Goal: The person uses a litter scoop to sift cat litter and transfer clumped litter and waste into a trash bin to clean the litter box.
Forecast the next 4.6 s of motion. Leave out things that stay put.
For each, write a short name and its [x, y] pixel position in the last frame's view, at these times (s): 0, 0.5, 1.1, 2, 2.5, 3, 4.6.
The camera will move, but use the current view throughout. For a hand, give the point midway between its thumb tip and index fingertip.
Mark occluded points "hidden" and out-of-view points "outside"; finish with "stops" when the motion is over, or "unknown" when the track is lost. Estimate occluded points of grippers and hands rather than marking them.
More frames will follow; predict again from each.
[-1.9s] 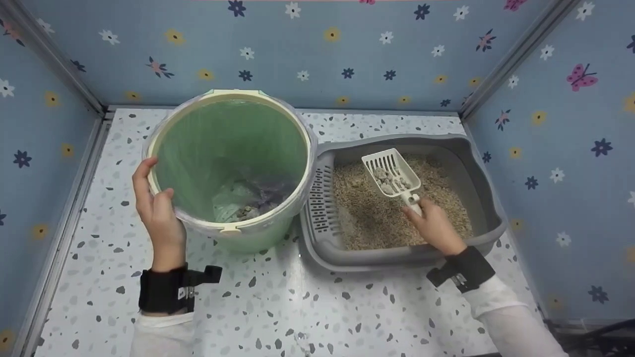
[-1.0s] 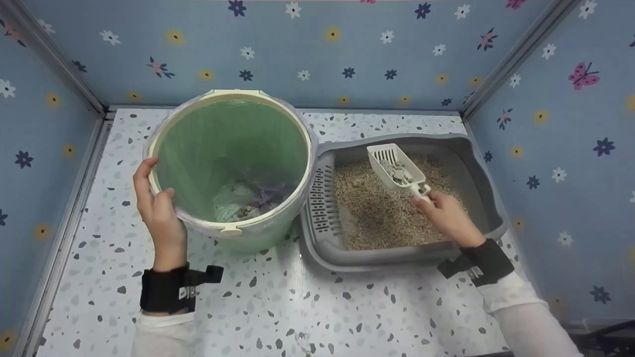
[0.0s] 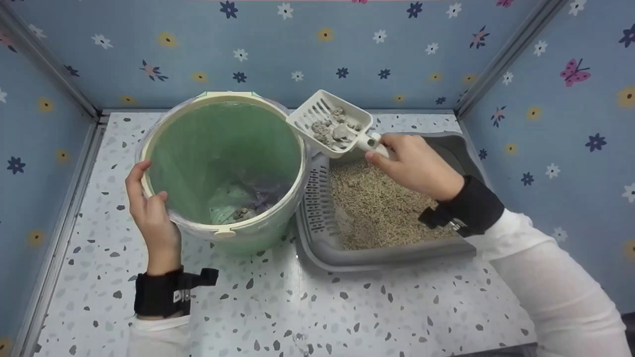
white slotted litter scoop: [339, 128] [291, 144] [280, 135] [344, 118] [418, 129] [434, 167] [429, 186]
right hand: [364, 156] [326, 157] [328, 134] [378, 143] [432, 158] [444, 189] [437, 194]

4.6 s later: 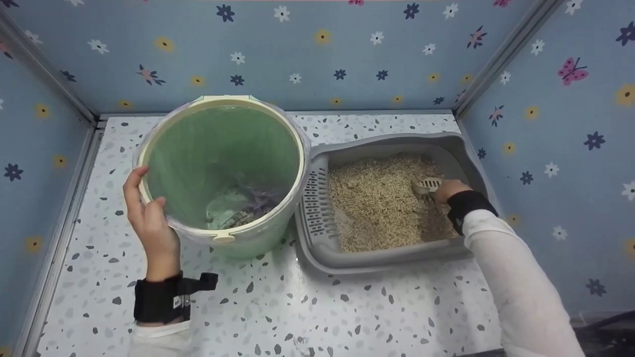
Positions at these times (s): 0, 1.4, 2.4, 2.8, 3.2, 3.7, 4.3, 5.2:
white slotted litter scoop: [429, 186] [429, 169] [433, 164] [433, 164] [435, 164] [434, 161] [425, 163] [435, 148]
right hand: [436, 195] [426, 185] [429, 183] [429, 183] [431, 184] [431, 185] [427, 187] [431, 181]

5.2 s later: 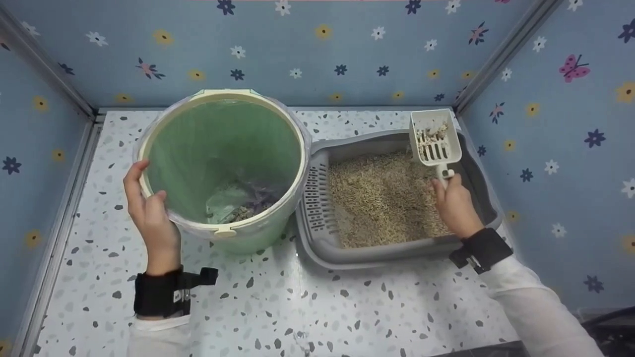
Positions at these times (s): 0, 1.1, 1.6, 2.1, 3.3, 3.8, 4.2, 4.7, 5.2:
white slotted litter scoop: [437, 144] [422, 154] [417, 158] [409, 160] [391, 134] [337, 122] [287, 135] [273, 147] [297, 137]
right hand: [432, 177] [432, 185] [421, 187] [416, 189] [412, 165] [369, 147] [329, 142] [314, 141] [349, 138]

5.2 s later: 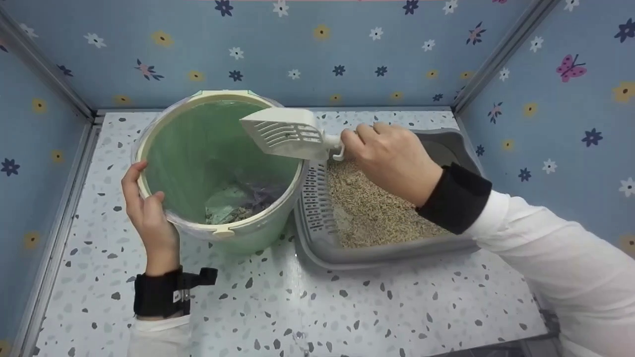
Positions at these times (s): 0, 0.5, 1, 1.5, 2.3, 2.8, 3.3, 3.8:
white slotted litter scoop: [294, 137] [358, 102] [380, 118] [370, 167] [376, 188] stops
right hand: [346, 138] [391, 129] [403, 145] [393, 175] [399, 187] [394, 190] [393, 187] unknown

